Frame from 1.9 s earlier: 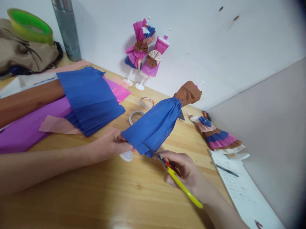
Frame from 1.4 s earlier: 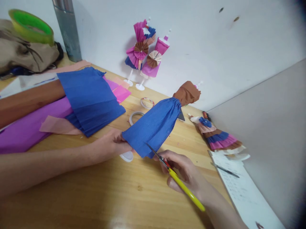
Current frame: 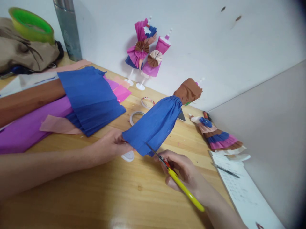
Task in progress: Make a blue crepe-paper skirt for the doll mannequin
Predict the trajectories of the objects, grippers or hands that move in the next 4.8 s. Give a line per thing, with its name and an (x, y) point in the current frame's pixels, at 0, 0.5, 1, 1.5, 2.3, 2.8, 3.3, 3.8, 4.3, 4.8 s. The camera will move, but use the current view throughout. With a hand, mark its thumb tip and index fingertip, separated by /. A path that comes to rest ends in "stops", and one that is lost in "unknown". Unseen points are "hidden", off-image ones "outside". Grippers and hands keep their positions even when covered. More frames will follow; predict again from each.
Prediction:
scissors with yellow and red handles: (173, 174) (174, 175) (174, 175) (175, 176) (175, 176) (176, 176) (177, 182) (184, 179) (179, 178) (179, 179)
right hand: (162, 178)/(162, 171) (163, 179)/(161, 171) (161, 178)/(160, 171) (160, 179)/(161, 171) (160, 177)/(165, 176) (160, 179)/(165, 177) (167, 187)/(168, 178) (171, 187)/(170, 175) (167, 185)/(167, 173) (164, 182)/(171, 177)

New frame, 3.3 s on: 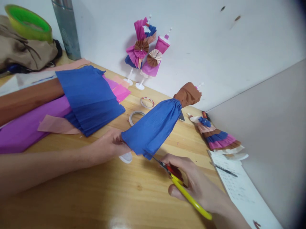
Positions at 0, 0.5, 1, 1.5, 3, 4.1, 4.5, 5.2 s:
doll mannequin with brown bodice and blue skirt: (160, 119) (157, 118) (162, 122) (164, 124) (163, 124) (156, 107) (156, 116) (157, 122)
scissors with yellow and red handles: (176, 182) (183, 179) (178, 177) (178, 178) (175, 180) (190, 173) (181, 169) (174, 168)
right hand: (166, 187)/(167, 178) (170, 187)/(169, 175) (166, 185)/(166, 173) (163, 182)/(170, 177) (162, 188)/(170, 180) (176, 177)/(185, 172) (169, 175)/(175, 168) (162, 174)/(164, 166)

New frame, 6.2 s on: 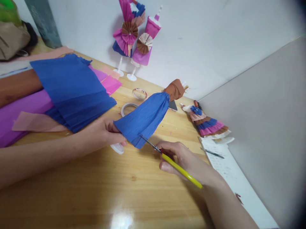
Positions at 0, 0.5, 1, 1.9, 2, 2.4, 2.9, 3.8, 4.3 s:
doll mannequin with brown bodice and blue skirt: (150, 114) (150, 115) (151, 115) (149, 116) (149, 116) (147, 114) (147, 114) (150, 117) (152, 119)
right hand: (155, 165)/(162, 162) (154, 167)/(163, 162) (153, 165)/(161, 162) (150, 163)/(166, 164) (150, 162)/(166, 164) (151, 163)/(166, 163) (161, 171)/(166, 163) (159, 172)/(162, 164) (162, 175)/(162, 166)

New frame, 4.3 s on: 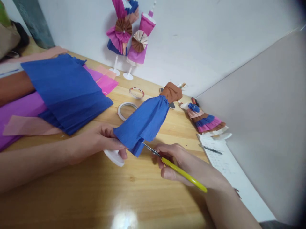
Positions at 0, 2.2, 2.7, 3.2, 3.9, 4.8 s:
doll mannequin with brown bodice and blue skirt: (148, 119) (141, 95) (138, 99) (134, 107) (130, 96) (134, 103)
scissors with yellow and red handles: (168, 163) (188, 97) (190, 75) (174, 84) (167, 142) (162, 144)
left hand: (126, 149)/(126, 155) (108, 127)/(99, 136) (106, 126)/(101, 132) (115, 137)/(114, 143) (117, 131)/(113, 138) (116, 135)/(113, 142)
right hand: (159, 175)/(160, 166) (195, 82)/(179, 89) (185, 59)/(178, 72) (174, 68)/(169, 81) (160, 152)/(156, 147) (152, 156)/(148, 146)

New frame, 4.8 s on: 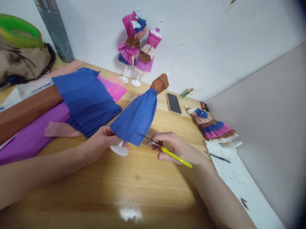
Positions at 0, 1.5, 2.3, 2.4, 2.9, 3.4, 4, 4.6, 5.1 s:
right hand: (155, 159)/(153, 151) (153, 161)/(157, 154) (153, 162)/(158, 154) (154, 162)/(159, 154) (150, 166)/(157, 155) (159, 161)/(161, 152) (157, 160)/(162, 153) (156, 163)/(163, 155) (155, 164)/(155, 152)

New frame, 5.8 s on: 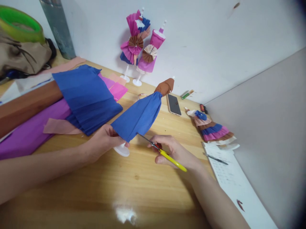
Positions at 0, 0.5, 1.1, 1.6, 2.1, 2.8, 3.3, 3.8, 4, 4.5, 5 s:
right hand: (154, 162)/(151, 151) (163, 166)/(152, 153) (160, 164)/(151, 153) (159, 163)/(154, 154) (155, 162)/(149, 151) (155, 166)/(146, 153) (157, 165)/(147, 154) (154, 163)/(149, 154) (153, 164)/(150, 155) (152, 164)/(154, 157) (154, 168)/(158, 159)

